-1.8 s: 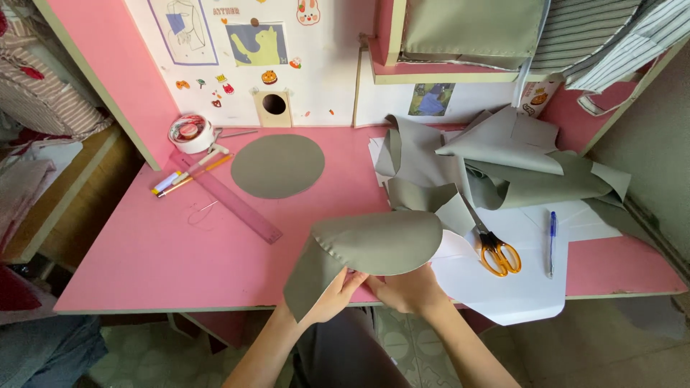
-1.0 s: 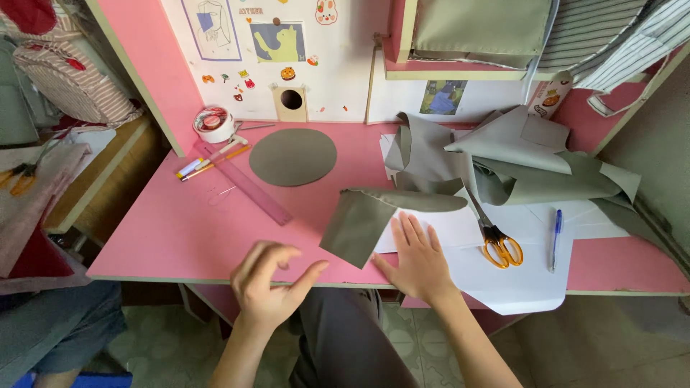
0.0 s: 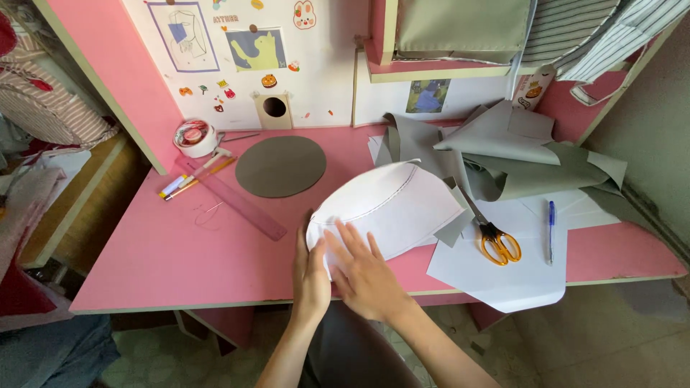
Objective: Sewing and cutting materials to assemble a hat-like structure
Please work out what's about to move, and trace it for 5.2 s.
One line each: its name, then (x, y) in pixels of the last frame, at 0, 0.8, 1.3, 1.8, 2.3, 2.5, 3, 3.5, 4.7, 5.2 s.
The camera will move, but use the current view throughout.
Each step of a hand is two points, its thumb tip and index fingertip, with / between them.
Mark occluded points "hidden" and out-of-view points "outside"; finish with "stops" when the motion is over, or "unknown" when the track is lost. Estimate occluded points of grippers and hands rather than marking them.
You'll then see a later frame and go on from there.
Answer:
gray and white sewn hat piece: (379, 210) (369, 234) (376, 229) (376, 227) (383, 230) (349, 198) (365, 197) (359, 187) (331, 187) (325, 193)
left hand: (322, 235)/(311, 209) (301, 250)/(299, 223) (297, 245)/(305, 210) (313, 234)/(292, 177) (313, 259)/(281, 215) (284, 169)/(271, 148) (322, 190)/(304, 155) (339, 226)/(331, 217) (305, 223)/(267, 183) (307, 218)/(267, 184)
right hand: (332, 270)/(324, 233) (341, 261)/(354, 235) (354, 252)/(374, 228) (425, 230)/(469, 198) (454, 221)/(444, 213) (426, 237)/(421, 204) (449, 226)/(440, 218) (439, 222)/(441, 189) (395, 196)/(418, 183) (378, 208)/(373, 194)

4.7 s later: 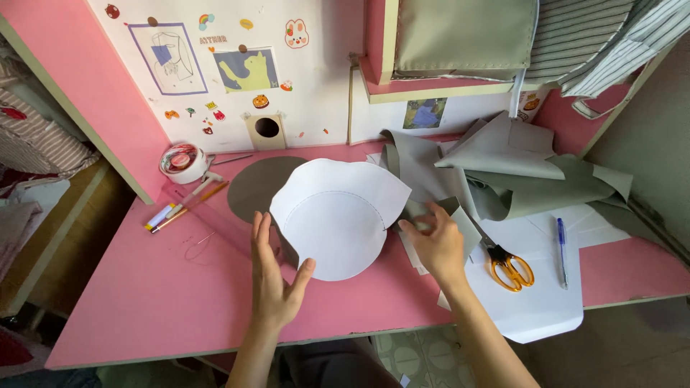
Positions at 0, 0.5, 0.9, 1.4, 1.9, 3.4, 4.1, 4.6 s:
gray and white sewn hat piece: (336, 219) (328, 221) (332, 219) (319, 226) (317, 224) (326, 224) (324, 221) (321, 221)
left hand: (310, 260)/(266, 217) (312, 254)/(266, 217) (322, 257)/(279, 214) (291, 236)/(251, 203) (339, 232)/(349, 214) (331, 275)/(374, 247) (357, 262)/(374, 237) (361, 279)/(368, 239)
right hand: (403, 222)/(425, 205) (383, 232)/(377, 217) (351, 257)/(383, 218) (387, 274)/(384, 272) (371, 284)/(369, 255) (398, 290)/(382, 251) (373, 304)/(366, 271) (371, 303)/(362, 279)

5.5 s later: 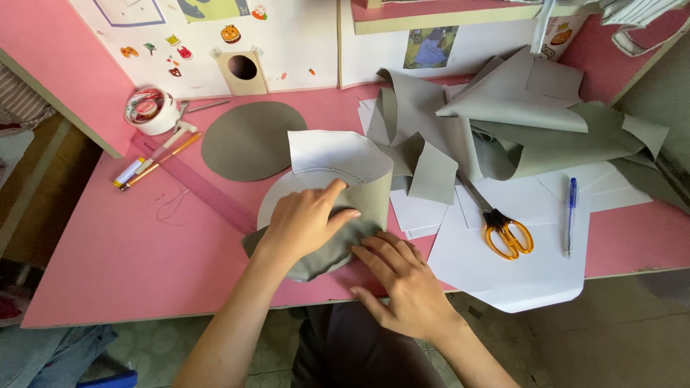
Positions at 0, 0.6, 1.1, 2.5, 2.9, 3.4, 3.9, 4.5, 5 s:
gray and white sewn hat piece: (326, 199) (331, 203) (328, 203) (294, 176) (329, 180) (327, 186) (323, 190) (328, 187) (301, 186)
orange-handled scissors: (495, 219) (495, 219) (495, 219) (495, 216) (496, 193) (492, 195) (492, 197) (495, 195) (508, 201)
left hand: (356, 215)/(334, 195) (359, 230)/(347, 213) (362, 229)/(390, 227) (250, 182)/(229, 158) (268, 222)/(254, 168) (266, 212)/(265, 171) (277, 193)/(269, 177) (270, 192)/(272, 183) (200, 189)/(205, 195)
right hand: (352, 290)/(353, 248) (360, 284)/(357, 274) (347, 287)/(355, 266) (489, 232)/(502, 201) (500, 207)/(497, 186) (496, 213)/(496, 189) (497, 214)/(498, 189) (501, 211)/(499, 189) (502, 217)/(512, 194)

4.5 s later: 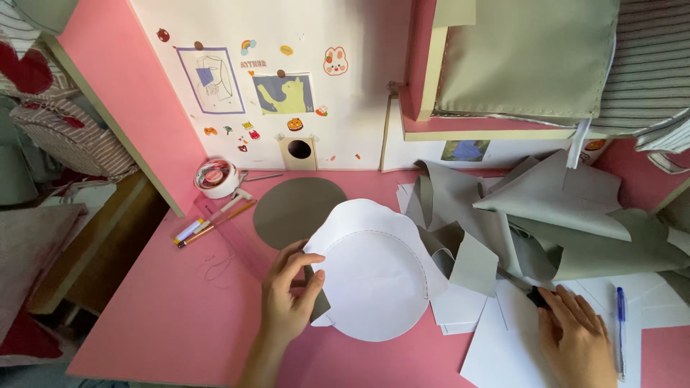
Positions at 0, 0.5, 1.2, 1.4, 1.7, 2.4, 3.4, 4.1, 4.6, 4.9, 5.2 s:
gray and white sewn hat piece: (369, 269) (342, 264) (330, 208) stops
orange-handled scissors: (538, 296) (552, 306) (559, 319) (568, 331) (566, 328) (553, 327) (504, 353) (469, 315) (461, 305) (453, 299) (451, 299)
large irregular gray fabric scrap: (457, 208) (457, 208) (457, 208) (461, 224) (453, 248) (442, 252) (444, 247) (443, 245) (440, 242) stops
left hand: (319, 273)/(322, 264) (257, 262)/(259, 267) (431, 267)/(453, 228) (405, 250)/(418, 223) (335, 292)/(337, 282) (261, 314)/(262, 306) (408, 297)/(400, 305) (402, 299)/(401, 301) (395, 297)/(395, 302) stops
right hand: (545, 315)/(542, 290) (547, 322)/(557, 299) (574, 347)/(564, 323) (583, 352)/(575, 320) (573, 353)/(582, 325) (575, 354)/(567, 315) (503, 352)/(490, 369) (463, 307)/(457, 329) (457, 300)/(452, 322) (442, 292)/(462, 315) (438, 303)/(468, 319)

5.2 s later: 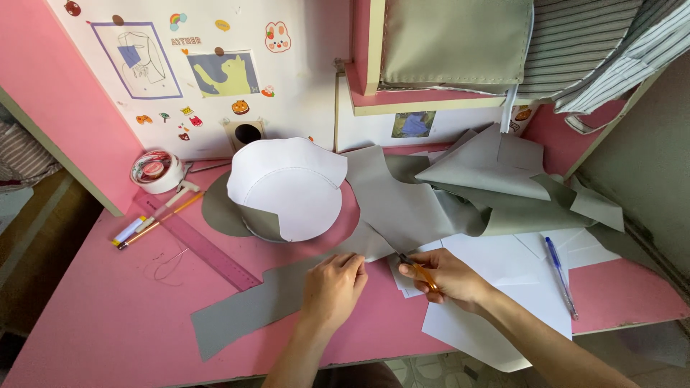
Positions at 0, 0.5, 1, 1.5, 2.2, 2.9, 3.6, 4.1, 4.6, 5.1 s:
orange-handled scissors: (408, 262) (401, 253) (392, 242) (432, 235) (415, 256) (410, 259) (442, 256) (431, 279) (390, 290) (404, 302)
gray fabric strip: hidden hidden hidden (292, 307) (381, 284) (403, 342) (367, 325) (322, 300) (334, 308) (320, 311)
left hand: (355, 268)/(355, 274) (355, 270)/(354, 275) (355, 269)/(355, 280) (374, 280)/(361, 250) (357, 234)/(358, 228) (393, 303)/(395, 278) (331, 270)/(327, 320) (263, 277)/(264, 264) (303, 304)/(301, 291) (248, 305)/(218, 273)
right hand: (396, 268)/(425, 279) (387, 256)/(415, 269) (379, 247)/(412, 260) (421, 250)/(419, 231) (395, 289)/(401, 252) (412, 288)/(396, 249) (456, 274)/(446, 250) (425, 302)/(429, 272) (398, 312)/(388, 282) (414, 323)/(402, 293)

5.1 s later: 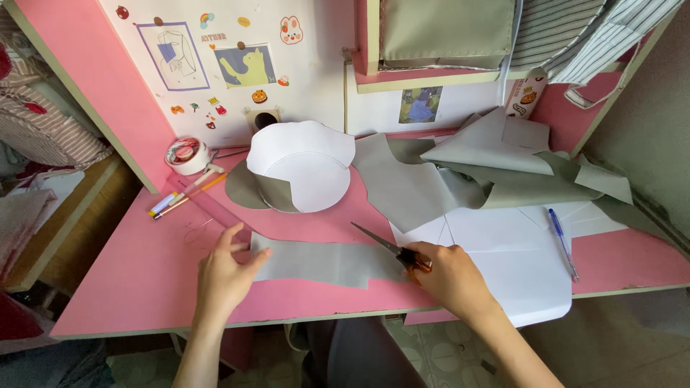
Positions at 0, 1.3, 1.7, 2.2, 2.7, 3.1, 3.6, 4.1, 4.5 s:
orange-handled scissors: (405, 255) (427, 222) (425, 311) (420, 327) (417, 329) (416, 327) (413, 300) (415, 308) (410, 306)
gray fabric strip: (329, 263) (395, 283) (364, 250) (359, 256) (361, 263) (363, 267) (360, 244) (368, 256) (367, 258)
left hand: (265, 252)/(240, 227) (410, 302)/(401, 291) (378, 264)/(366, 241) (376, 278)/(359, 258) (379, 286)/(365, 259) (382, 290)/(366, 264) (375, 241)/(362, 256) (386, 261)/(361, 283) (362, 238)/(365, 235)
right hand: (414, 273)/(404, 248) (401, 232)/(413, 217) (415, 326)/(405, 319) (401, 344)/(403, 332) (402, 345)/(398, 333) (391, 342)/(396, 333) (394, 307)/(403, 317) (395, 311)/(386, 302) (399, 321)/(385, 295)

